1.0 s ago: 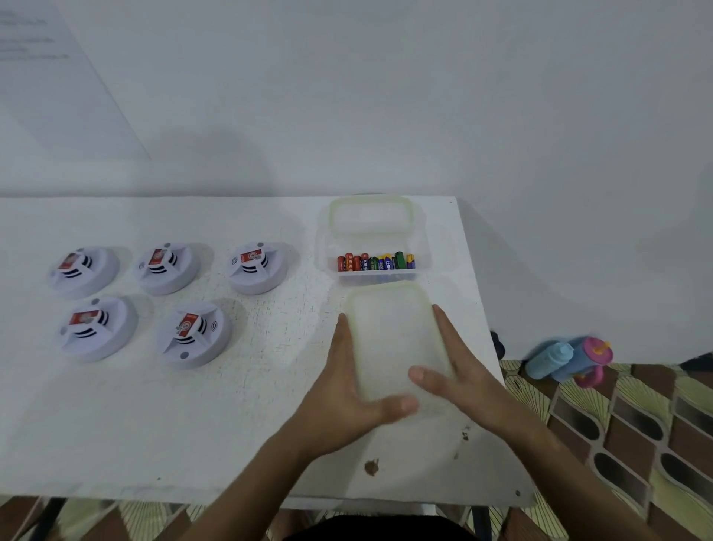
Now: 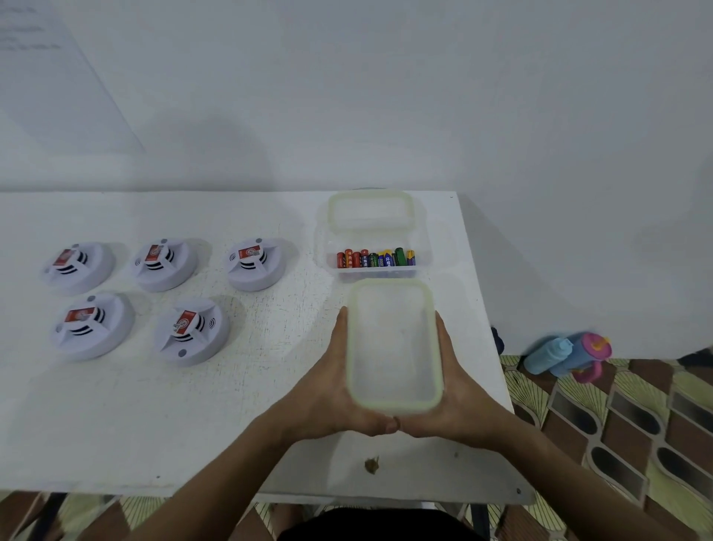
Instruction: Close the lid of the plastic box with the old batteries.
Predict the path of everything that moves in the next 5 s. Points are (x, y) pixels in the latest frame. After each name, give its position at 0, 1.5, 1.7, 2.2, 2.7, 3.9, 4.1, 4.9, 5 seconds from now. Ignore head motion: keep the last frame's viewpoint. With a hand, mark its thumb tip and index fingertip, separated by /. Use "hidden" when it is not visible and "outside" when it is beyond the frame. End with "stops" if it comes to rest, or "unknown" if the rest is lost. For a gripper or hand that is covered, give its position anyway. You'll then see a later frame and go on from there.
large translucent lidded plastic box: (393, 346) (388, 319) (391, 324) stops
small translucent lid with green rim: (371, 211) (371, 211) (371, 211) (371, 211) (372, 208) (382, 232) (379, 237) (378, 236) (374, 229)
left hand: (395, 419)/(374, 310) (339, 326)/(330, 283) (371, 350)/(335, 289) (350, 202)/(337, 185) (342, 205)/(322, 202) (359, 234)/(330, 222) (356, 237)/(328, 227) (363, 234)/(343, 203) (363, 227)/(336, 213)
right hand: (391, 420)/(417, 306) (407, 367)/(429, 267) (409, 366)/(434, 275) (406, 218)/(419, 189) (394, 198)/(412, 188) (403, 240)/(426, 205) (402, 247)/(427, 207) (402, 252)/(430, 190) (409, 230)/(437, 192)

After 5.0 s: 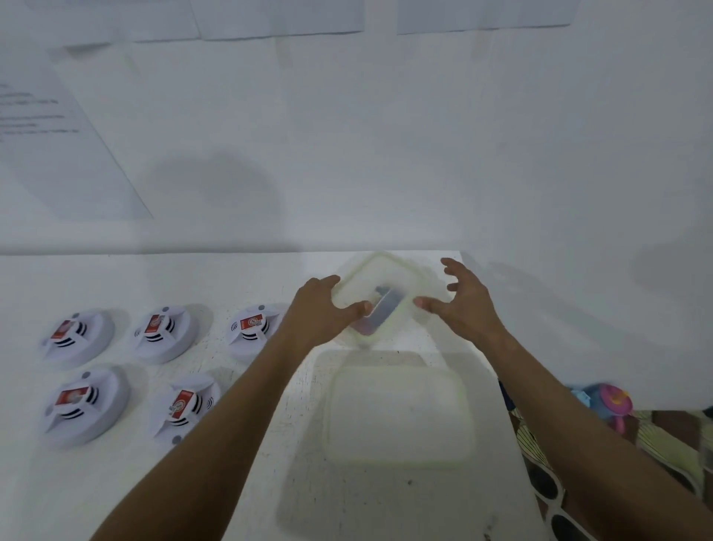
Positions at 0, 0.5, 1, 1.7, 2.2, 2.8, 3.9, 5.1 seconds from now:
left hand: (368, 299)/(341, 281) (370, 307)/(363, 295) (382, 342)/(372, 269) (391, 341)/(372, 277) (336, 325)/(332, 260) (355, 314)/(314, 270) (355, 290)/(319, 262) (351, 419)/(284, 328)
right hand: (415, 300)/(442, 260) (386, 304)/(426, 261) (389, 293)/(405, 260) (388, 297)/(404, 265) (404, 289)/(433, 244) (406, 294)/(433, 261) (404, 290)/(433, 261) (421, 371)/(442, 322)

